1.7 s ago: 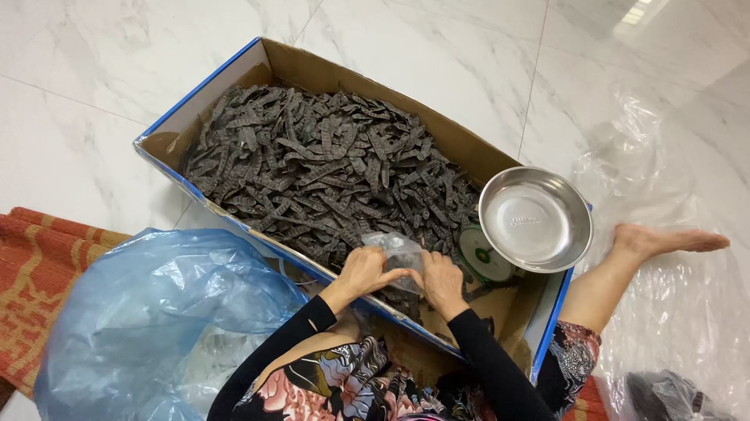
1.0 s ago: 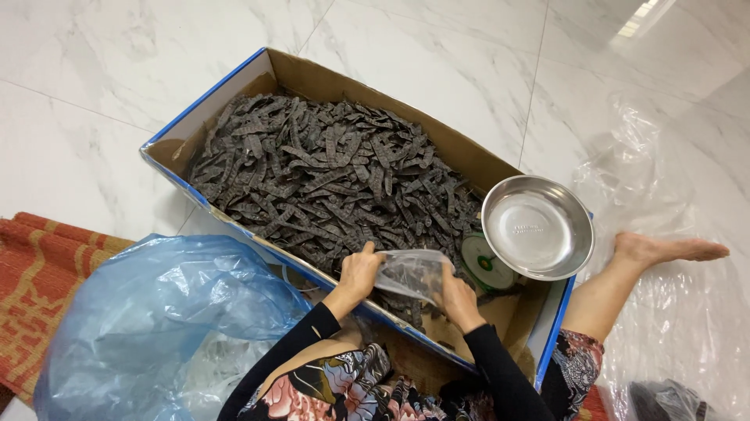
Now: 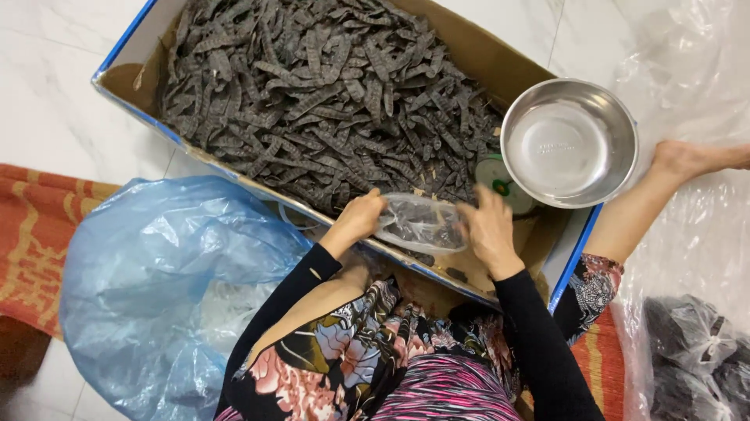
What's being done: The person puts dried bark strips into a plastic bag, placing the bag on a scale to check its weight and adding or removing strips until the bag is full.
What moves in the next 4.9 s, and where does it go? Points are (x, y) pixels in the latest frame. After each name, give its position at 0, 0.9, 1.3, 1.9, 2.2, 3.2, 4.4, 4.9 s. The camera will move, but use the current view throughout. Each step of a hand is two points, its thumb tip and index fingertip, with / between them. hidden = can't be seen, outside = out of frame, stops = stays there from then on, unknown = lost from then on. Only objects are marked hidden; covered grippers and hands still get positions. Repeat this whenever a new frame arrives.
small clear plastic bag: (420, 223) (425, 219) (420, 209) (417, 221) (412, 219) (416, 235) (426, 240) (424, 241)
left hand: (378, 219)/(383, 209) (394, 232)/(381, 202) (378, 208)/(382, 202) (406, 213)/(404, 197) (406, 214)/(409, 207) (391, 221)/(389, 221) (401, 226)/(397, 219) (398, 228)/(394, 224)
right hand: (460, 226)/(458, 204) (394, 216)/(396, 223) (398, 206)/(396, 198) (407, 213)/(403, 199) (410, 231)/(406, 213) (424, 242)/(422, 231) (343, 187)/(355, 174) (347, 203)/(360, 176)

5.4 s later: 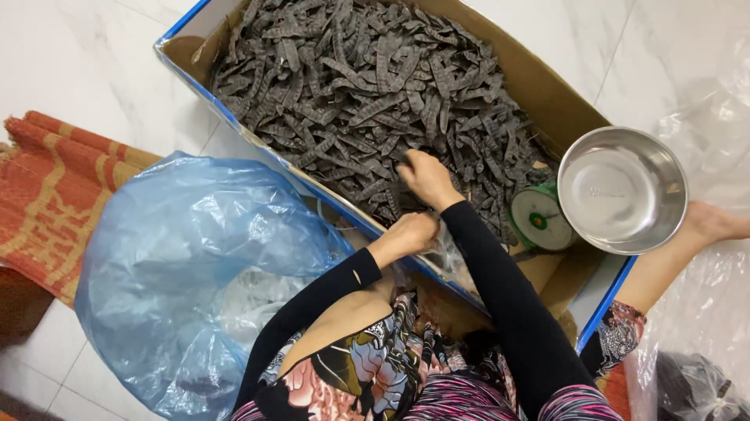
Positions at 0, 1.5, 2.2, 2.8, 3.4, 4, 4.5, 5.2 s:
small clear plastic bag: (448, 254) (451, 249) (463, 250) (449, 257) (455, 233) (447, 242) stops
handful of dried bark strips: (412, 158) (440, 246) hidden hidden hidden hidden hidden hidden
handful of dried bark strips: hidden hidden hidden (403, 194) (451, 227) hidden hidden hidden
left hand: (433, 245)/(428, 237) (420, 235)/(425, 223) (414, 241)/(422, 236) (420, 249)/(427, 243) (428, 230)/(438, 197) (417, 235)/(433, 207) stops
right hand: (402, 170)/(408, 160) (448, 257)/(443, 250) (364, 202)/(376, 170) (427, 195)/(427, 189) (476, 235)/(467, 227) (482, 236)/(481, 230) (503, 227)/(503, 230) (476, 236)/(506, 219)

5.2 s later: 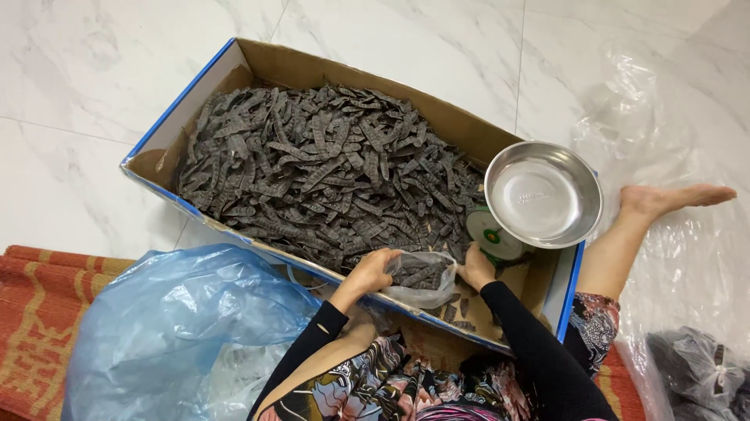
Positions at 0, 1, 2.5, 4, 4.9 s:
handful of dried bark strips: (459, 253) (441, 251) hidden hidden hidden
right hand: (449, 268)/(472, 246) (441, 264)/(444, 249) (433, 227)/(430, 213) (451, 250)/(450, 243) (437, 251)/(437, 238)

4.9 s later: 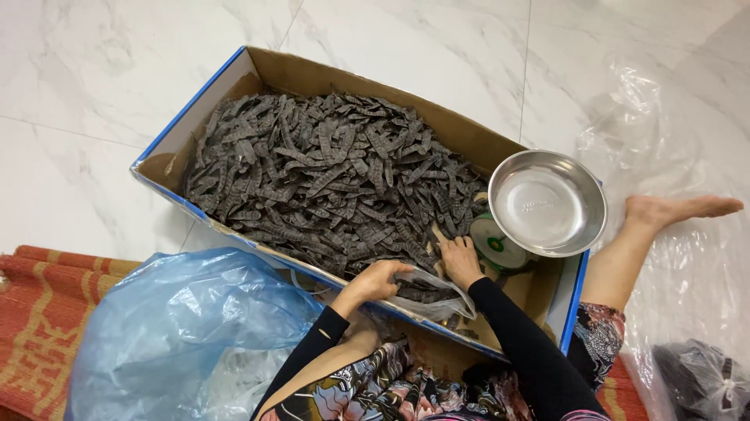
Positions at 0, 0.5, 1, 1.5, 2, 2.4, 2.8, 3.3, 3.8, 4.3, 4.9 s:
handful of dried bark strips: hidden hidden hidden hidden (438, 251) (454, 256) (422, 283) hidden hidden hidden hidden
right hand: (444, 258)/(444, 246) (452, 236)/(462, 235) (443, 248)/(445, 247) (437, 237)/(458, 232) (442, 250)/(452, 247) (458, 263)/(456, 256) (436, 294)/(424, 282) (433, 259)/(434, 252) (419, 259)/(426, 231) (416, 251)/(427, 244) (415, 254)/(431, 250)

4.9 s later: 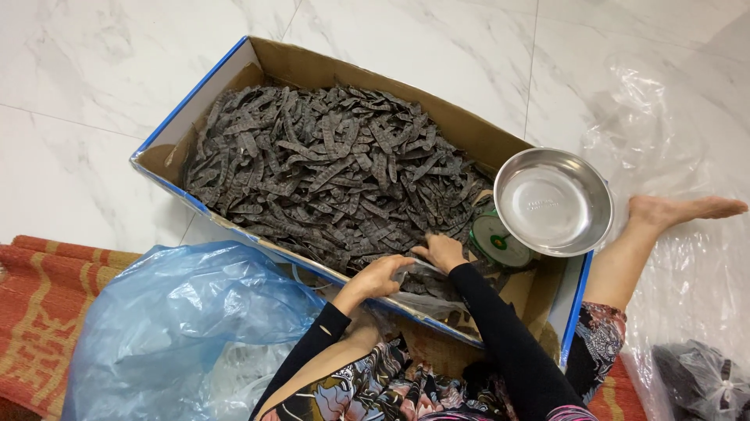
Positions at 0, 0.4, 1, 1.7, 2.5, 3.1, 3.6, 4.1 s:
handful of dried bark strips: hidden hidden hidden (453, 242) (446, 238) (423, 271) hidden hidden
right hand: (416, 249)/(432, 245) (446, 224)/(443, 211) (450, 267)/(468, 249) (458, 255)/(461, 251) (457, 249)/(457, 236) (435, 286)/(431, 266) (424, 242)/(428, 239) (392, 249)/(395, 222)

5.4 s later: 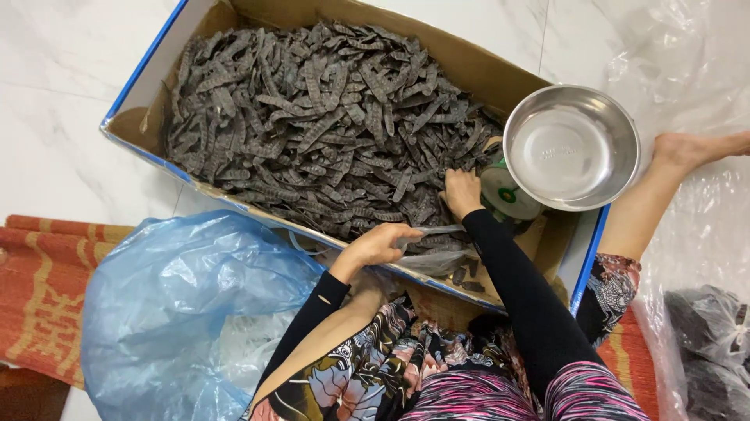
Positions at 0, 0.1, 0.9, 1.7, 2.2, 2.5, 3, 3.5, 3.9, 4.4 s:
handful of dried bark strips: hidden hidden (417, 197) (427, 179) (427, 159) (449, 198) (440, 191) (432, 173) (417, 177) (452, 190)
right hand: (441, 193)/(450, 179) (443, 193)/(455, 182) (423, 201)/(423, 191) (433, 183)/(433, 174) (432, 172)/(434, 162) (439, 206)/(459, 194) (442, 207)/(450, 196) (424, 180)/(441, 178) (409, 183)/(424, 176) (444, 205)/(470, 185)

